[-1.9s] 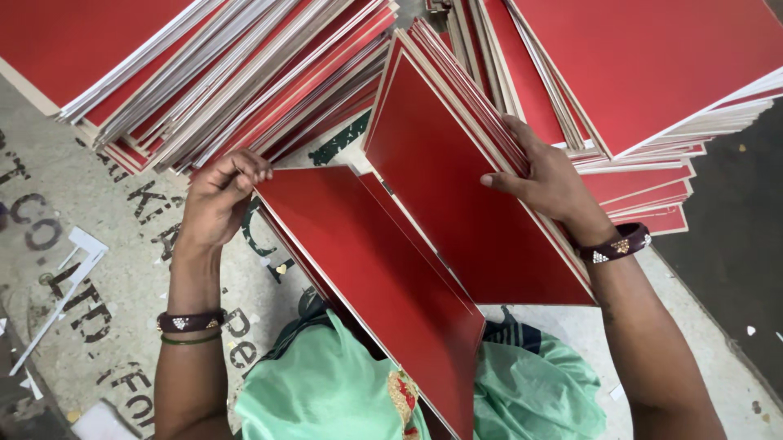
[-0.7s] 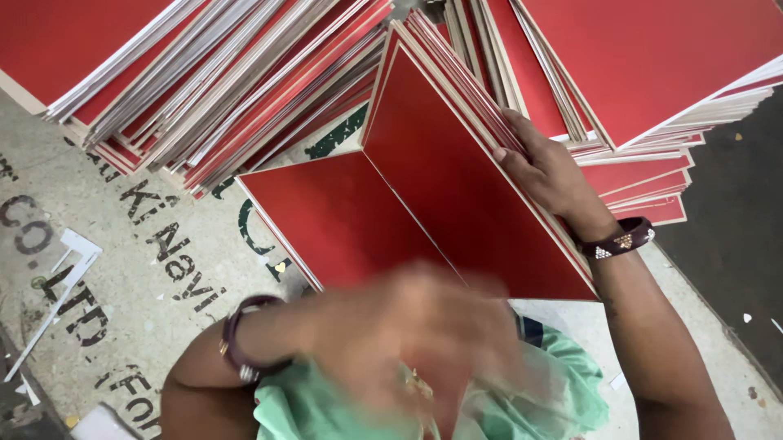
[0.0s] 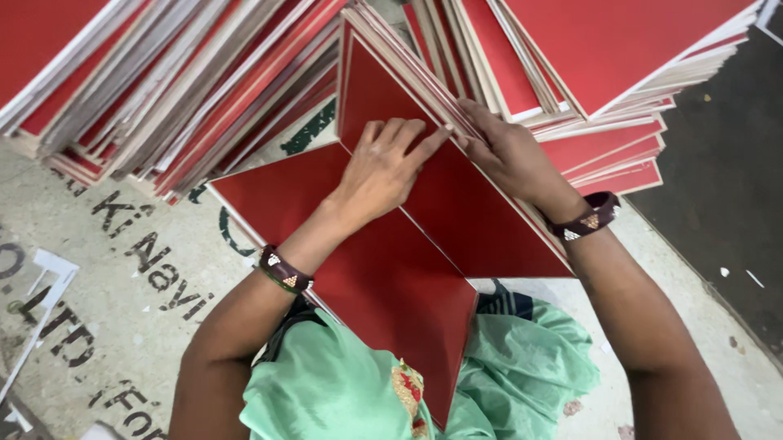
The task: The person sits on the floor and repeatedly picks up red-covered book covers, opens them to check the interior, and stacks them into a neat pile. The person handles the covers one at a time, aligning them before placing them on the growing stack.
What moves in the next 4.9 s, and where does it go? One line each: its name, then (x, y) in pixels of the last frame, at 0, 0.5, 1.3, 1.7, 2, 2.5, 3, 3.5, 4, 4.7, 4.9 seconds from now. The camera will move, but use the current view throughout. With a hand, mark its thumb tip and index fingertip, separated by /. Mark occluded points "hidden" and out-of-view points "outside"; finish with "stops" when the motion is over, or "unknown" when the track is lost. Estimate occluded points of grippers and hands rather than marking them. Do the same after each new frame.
bundle of red book covers: (453, 137) (441, 131) (460, 137) (441, 150) (440, 153) (456, 142) (460, 138) (461, 140) stops
red book cover: (440, 165) (413, 189) (368, 266) (368, 266) (368, 266) (368, 266) (368, 266) hidden hidden hidden hidden
red book cover: hidden (431, 146) (447, 154) (432, 165) (430, 167) (417, 202) (389, 261) (376, 278) (407, 366) stops
red book cover: hidden hidden hidden hidden hidden (449, 159) (450, 159) (450, 160) (452, 158) (422, 202) (392, 208)
left hand: (411, 166)/(442, 126) (407, 169)/(410, 159) (383, 168)/(382, 141) (327, 41)/(327, 18) (322, 42)/(321, 29) (297, 52)/(307, 61) (246, 173)/(260, 185) (201, 164)/(215, 173) (359, 27)/outside (314, 62)/(299, 48) (284, 89)/(289, 76)
right hand: (465, 142)/(464, 100) (459, 146)/(462, 103) (474, 127)/(472, 95) (450, 147)/(451, 110) (448, 147)/(450, 111) (470, 130)/(471, 93) (482, 122)/(486, 91) (483, 122)/(487, 91) (482, 122)/(487, 89) (477, 130)/(483, 94) (484, 123)/(490, 87)

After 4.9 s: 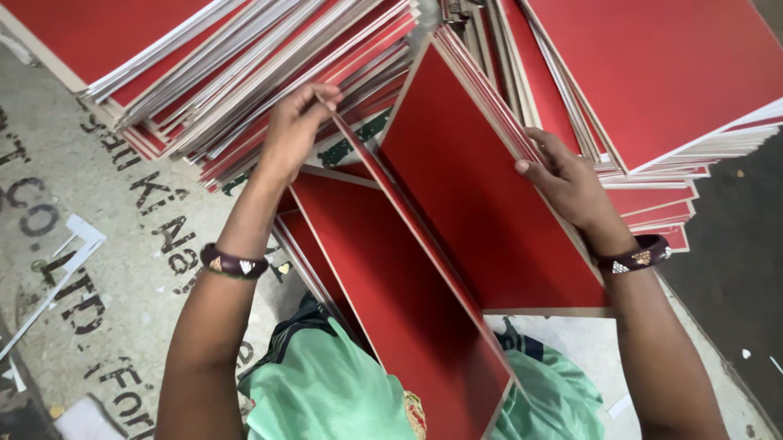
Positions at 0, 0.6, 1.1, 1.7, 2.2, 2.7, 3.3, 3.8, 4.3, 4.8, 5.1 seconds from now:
bundle of red book covers: (499, 177) (490, 175) (493, 186) (485, 187) (495, 174) (495, 181) (496, 179) (490, 181) stops
red book cover: (416, 232) (389, 266) (394, 262) (394, 262) (394, 262) (394, 262) hidden hidden hidden hidden hidden
red book cover: (487, 193) (476, 193) (477, 197) (474, 202) (471, 208) (422, 250) (414, 320) (414, 320) (414, 320) (414, 320) hidden
red book cover: hidden hidden hidden hidden hidden (480, 194) (480, 196) (475, 199) (424, 245) (406, 283) (406, 283)
left hand: (333, 105)/(340, 94) (274, 178)/(291, 161) (297, 140)/(307, 126) (440, 174)/(471, 133) (429, 174)/(459, 144) (419, 264)/(416, 267) (460, 175)/(475, 136) (432, 154)/(458, 131) (381, 202)/(393, 206) (388, 255)/(392, 217) (450, 183)/(477, 140)
right hand: (519, 165)/(529, 132) (518, 164)/(528, 132) (514, 169)/(523, 135) (499, 174)/(505, 146) (506, 168)/(510, 142) (519, 161)/(526, 134) (511, 167)/(518, 139) (497, 175)/(504, 146) (509, 165)/(516, 138) (516, 163)/(519, 140) (497, 176)/(507, 142)

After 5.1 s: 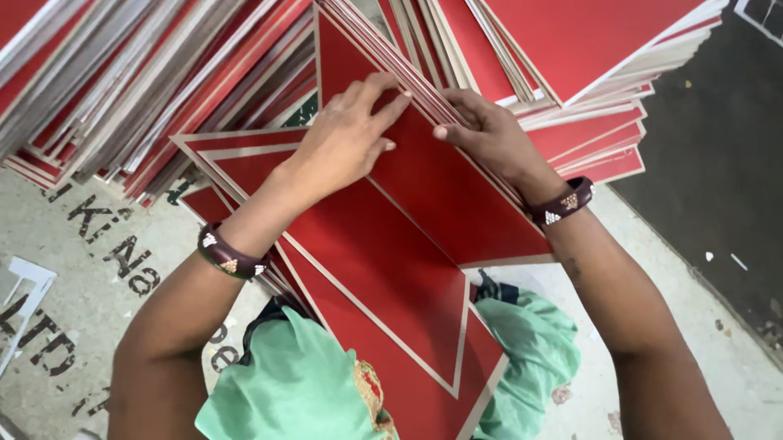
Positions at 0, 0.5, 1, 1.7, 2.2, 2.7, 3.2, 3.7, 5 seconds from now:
red book cover: (421, 153) (379, 201) (377, 283) (377, 283) (377, 283) hidden hidden hidden hidden
red book cover: hidden (418, 153) (420, 153) (417, 179) (351, 247) (367, 249) (367, 249) (367, 249) hidden
red book cover: hidden hidden hidden (418, 140) (420, 150) (421, 151) (420, 150) (395, 185) (359, 241)
red book cover: hidden hidden hidden hidden hidden hidden hidden (425, 138) (409, 151)
left hand: (390, 146)/(407, 95) (371, 184)/(369, 180) (356, 243)/(347, 212) (373, 147)/(386, 126) (308, 264)/(307, 242) (398, 147)/(419, 97) (386, 131)/(417, 99) (369, 153)/(383, 146) (322, 19)/outside
right hand: (437, 130)/(443, 92) (437, 127)/(440, 107) (448, 113)/(440, 107) (434, 123)/(428, 110) (450, 113)/(441, 108) (447, 113)/(435, 110) (446, 115)/(436, 111) (454, 108)/(447, 107) (442, 124)/(441, 111)

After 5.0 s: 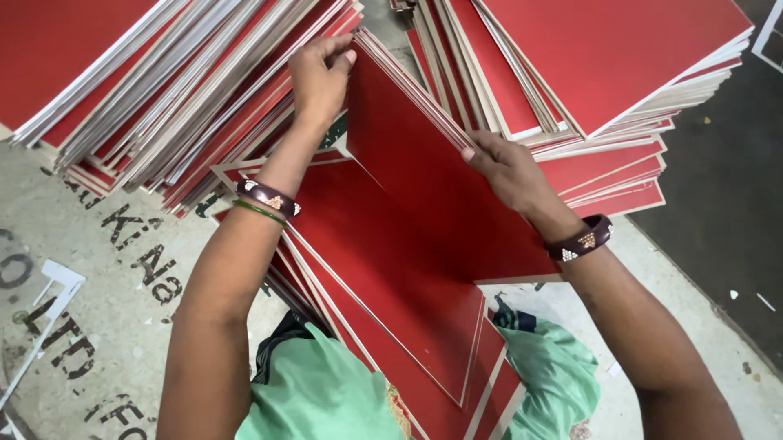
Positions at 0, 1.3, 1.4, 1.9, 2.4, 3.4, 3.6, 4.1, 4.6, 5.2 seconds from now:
bundle of red book covers: (447, 165) (459, 155) (458, 154) (453, 157) (447, 165) stops
red book cover: (434, 177) (394, 254) (382, 262) (398, 268) (398, 268) (398, 268) hidden hidden hidden hidden
red book cover: hidden (451, 167) (450, 169) (435, 171) (426, 178) (394, 241) (374, 299) (396, 275) stops
left hand: (356, 52)/(354, 30) (258, 157)/(265, 166) (238, 159)/(244, 169) (406, 138)/(416, 93) (451, 128)/(435, 110) (455, 127)/(437, 104) (460, 125)/(443, 102) (456, 127)/(431, 102) stops
right hand: (466, 152)/(465, 139) (482, 139)/(479, 129) (485, 133)/(477, 127) (471, 134)/(462, 127) (661, 243)/(642, 228) (471, 357)/(471, 347) outside/(469, 435) (525, 278)/(576, 256) (532, 283)/(566, 265) (524, 286)/(554, 267)

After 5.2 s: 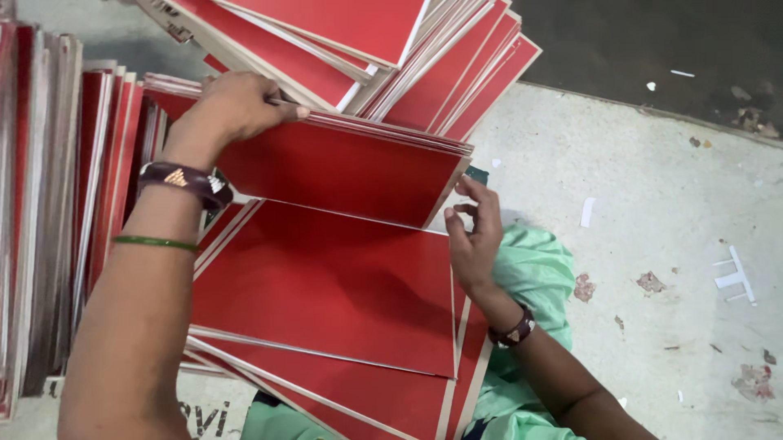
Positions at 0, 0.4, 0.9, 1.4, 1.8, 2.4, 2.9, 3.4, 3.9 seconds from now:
red book cover: (321, 167) (317, 167) (316, 225) (313, 328) (317, 285) (317, 285) (317, 285) hidden hidden
red book cover: hidden hidden (323, 161) (323, 163) (321, 162) (323, 165) (327, 199) (293, 316) (319, 281)
left hand: (305, 113)/(274, 107) (300, 116)/(267, 108) (302, 111)/(273, 101) (305, 111)/(276, 91) (304, 112)/(272, 102) (306, 117)/(274, 100) (308, 115)/(285, 92) (305, 112)/(279, 92) (298, 116)/(278, 93)
right hand: (450, 211)/(461, 179) (456, 201)/(466, 169) (412, 249)/(418, 221) outside/(455, 420) (446, 201)/(476, 155) (440, 212)/(480, 164) (441, 216)/(455, 199) (476, 413)/(433, 379) (454, 197)/(472, 154)

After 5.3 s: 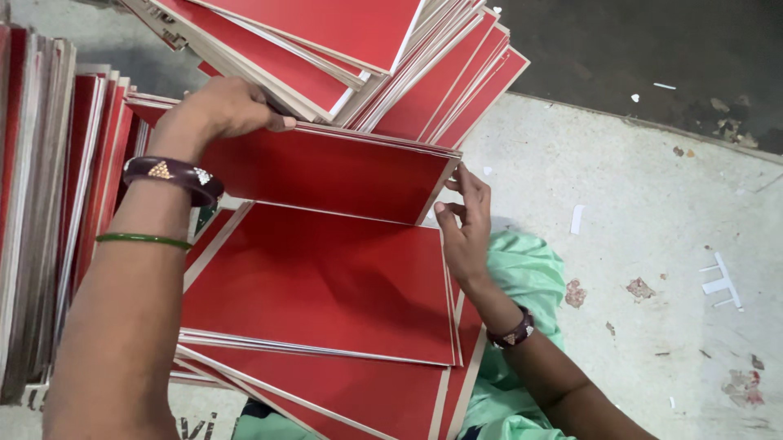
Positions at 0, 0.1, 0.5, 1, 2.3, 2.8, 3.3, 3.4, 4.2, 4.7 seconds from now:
red book cover: (312, 174) (315, 173) (311, 173) (309, 173) (298, 296) (308, 279) hidden hidden hidden hidden
red book cover: hidden hidden hidden hidden (319, 171) (310, 204) (289, 325) (287, 305) (297, 285) (297, 285)
red book cover: hidden hidden hidden hidden hidden (322, 158) (317, 164) (317, 164) (307, 204) (300, 232)
left hand: (291, 125)/(271, 106) (291, 127)/(270, 108) (291, 128)/(268, 112) (291, 129)/(264, 112) (293, 136)/(272, 113) (287, 158)/(266, 98) (297, 103)/(273, 95) (296, 107)/(275, 97) unknown
right hand: (441, 205)/(460, 161) (439, 206)/(462, 162) (440, 202)/(459, 163) (444, 198)/(460, 173) (455, 324)/(422, 304) (441, 218)/(439, 202) (462, 425)/(420, 414) (457, 365)/(415, 350) (441, 194)/(464, 156) (409, 273)/(400, 260)

